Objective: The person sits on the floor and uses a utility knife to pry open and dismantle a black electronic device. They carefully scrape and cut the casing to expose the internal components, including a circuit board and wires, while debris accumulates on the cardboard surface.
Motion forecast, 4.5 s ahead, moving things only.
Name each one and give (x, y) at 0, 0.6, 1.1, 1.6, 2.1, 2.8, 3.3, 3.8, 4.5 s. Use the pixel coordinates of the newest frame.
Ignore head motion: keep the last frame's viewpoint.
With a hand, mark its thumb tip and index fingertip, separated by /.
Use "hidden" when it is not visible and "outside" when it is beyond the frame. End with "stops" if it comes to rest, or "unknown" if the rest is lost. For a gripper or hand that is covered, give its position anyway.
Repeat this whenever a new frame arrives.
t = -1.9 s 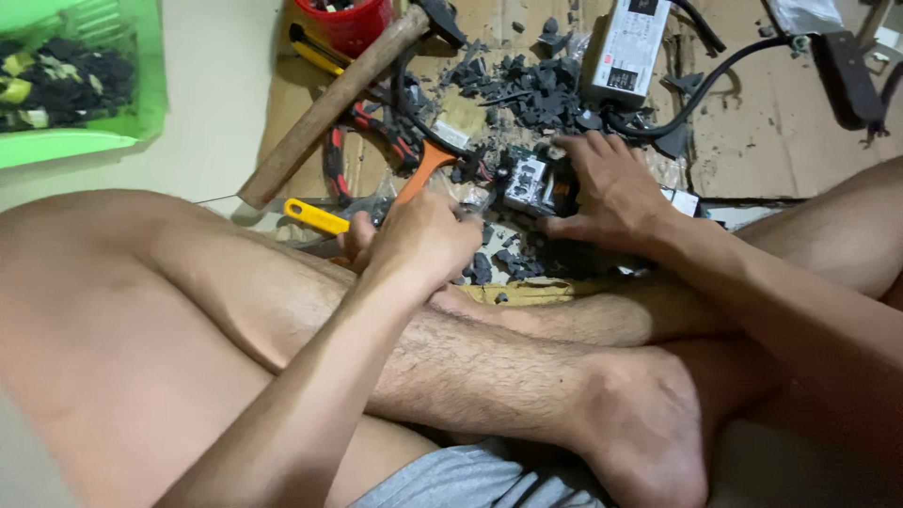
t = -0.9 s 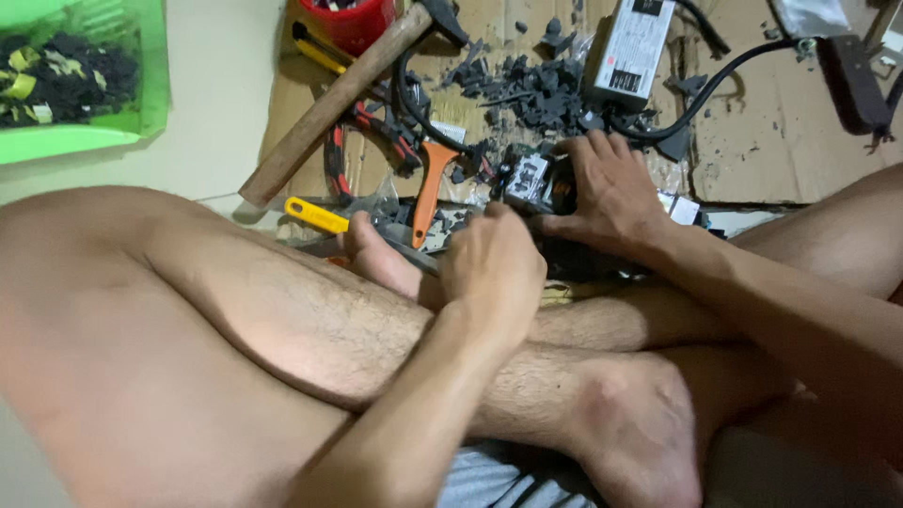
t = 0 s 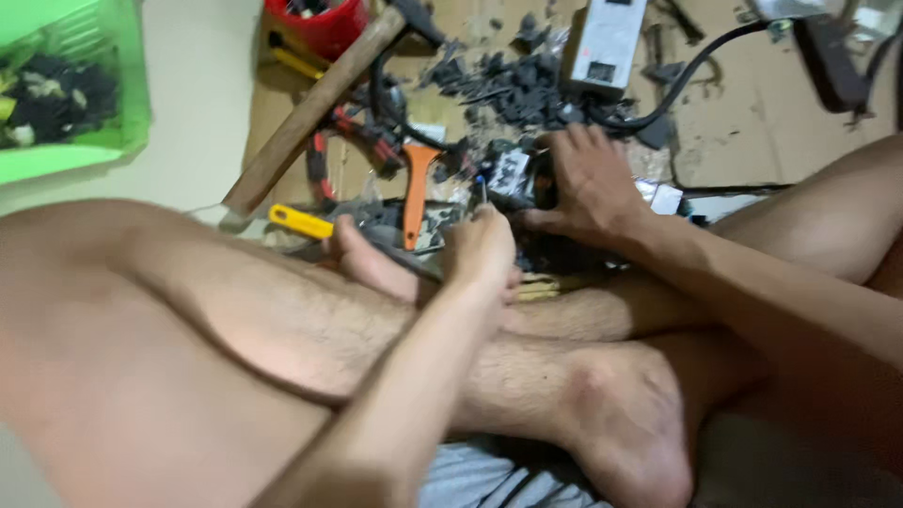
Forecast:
opened power supply with circuit board: (539, 183) (526, 185) (526, 185) (524, 184) (523, 186) (524, 179) (524, 179) (527, 182) (527, 168)
small metal prying tool: (483, 202) (452, 196) (454, 199) (462, 201) (451, 196) (466, 214) (451, 185) (463, 187) (478, 189)
left hand: (481, 209)/(505, 240) (431, 193)/(441, 216) (444, 202)/(439, 215) (458, 230)/(453, 228) (453, 206)/(443, 224) (489, 214)/(486, 220) (441, 189)/(445, 200) (473, 174)/(477, 187) (506, 198)/(489, 205)
right hand: (529, 224)/(542, 147) (507, 226)/(534, 147) (507, 224)/(535, 158) (509, 225)/(530, 163) (513, 224)/(529, 161) (509, 218)/(536, 159) (501, 215)/(532, 159) (504, 217)/(532, 161) (527, 188)/(539, 157)

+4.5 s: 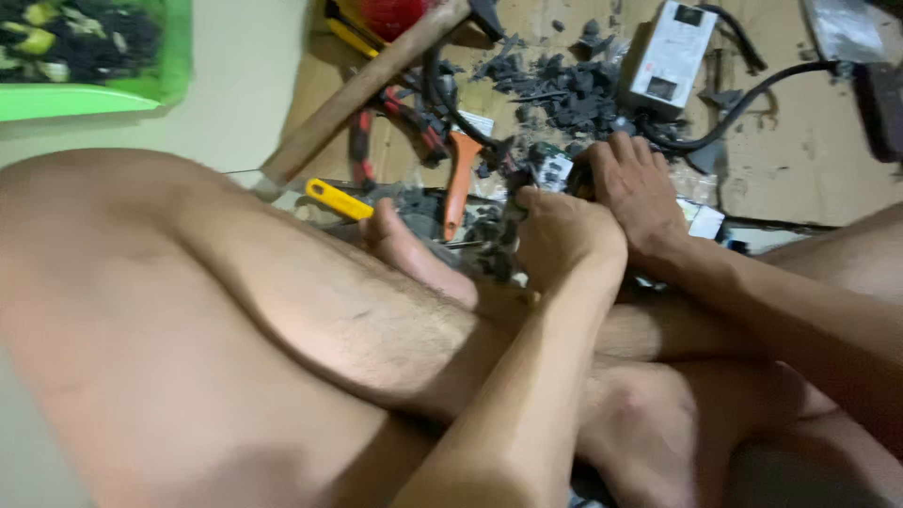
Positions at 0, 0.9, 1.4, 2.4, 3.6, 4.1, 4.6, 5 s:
opened power supply with circuit board: (573, 175) (588, 180) (590, 182) (594, 185) (588, 230) stops
small metal prying tool: (528, 190) (500, 191) (522, 186) (528, 205) (492, 182) (496, 181) stops
small blue capacitor: hidden hidden hidden hidden hidden (537, 107) (533, 114) (526, 128)
left hand: (558, 203)/(534, 208) (499, 218)/(486, 224) (516, 190)/(501, 205) (538, 212)/(536, 223) (495, 181)/(506, 198) (499, 181)/(510, 197) stops
right hand: (568, 196)/(584, 166) (544, 222)/(578, 166) (543, 219)/(580, 165) (556, 228)/(589, 168) (519, 115)/(544, 113) (546, 97)/(540, 94) (555, 108)/(537, 115) (546, 120)/(526, 131)

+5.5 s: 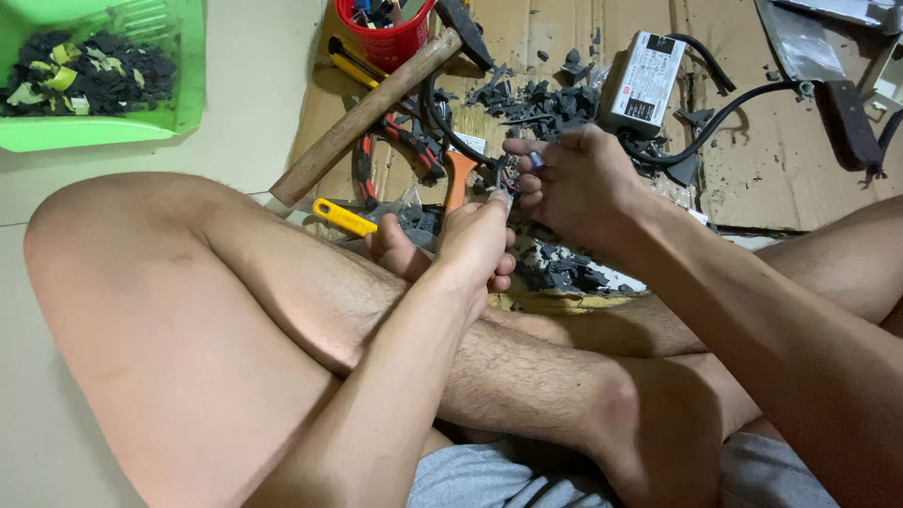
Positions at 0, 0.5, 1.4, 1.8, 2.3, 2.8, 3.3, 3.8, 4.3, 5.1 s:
opened power supply with circuit board: (581, 243) (581, 243) (581, 243) (587, 177) (631, 158) (589, 181) (627, 187) (696, 143) (696, 151) (703, 135)
small metal prying tool: (499, 196) (501, 199) (490, 179) (519, 201) (517, 199) (525, 209) (539, 211) (562, 190) (574, 193) (586, 194)
small blue capacitor: (535, 159) (527, 165) outside hidden hidden hidden hidden hidden hidden hidden
left hand: (501, 198)/(510, 212) (499, 198)/(510, 214) (490, 184)/(496, 202) (519, 211)/(519, 218) (512, 210)/(516, 214) (523, 217)/(516, 222) (528, 213)/(525, 219) (554, 196)/(546, 199) (563, 197)/(554, 201) (573, 199)/(568, 201)
right hand: (556, 138)/(507, 147) (537, 173)/(512, 145) outside (544, 250)/(586, 155) (575, 186)/(598, 140) (562, 234)/(606, 157) (565, 256)/(606, 170) (610, 185)/(632, 164) (617, 177)/(626, 162) (607, 183)/(659, 167)

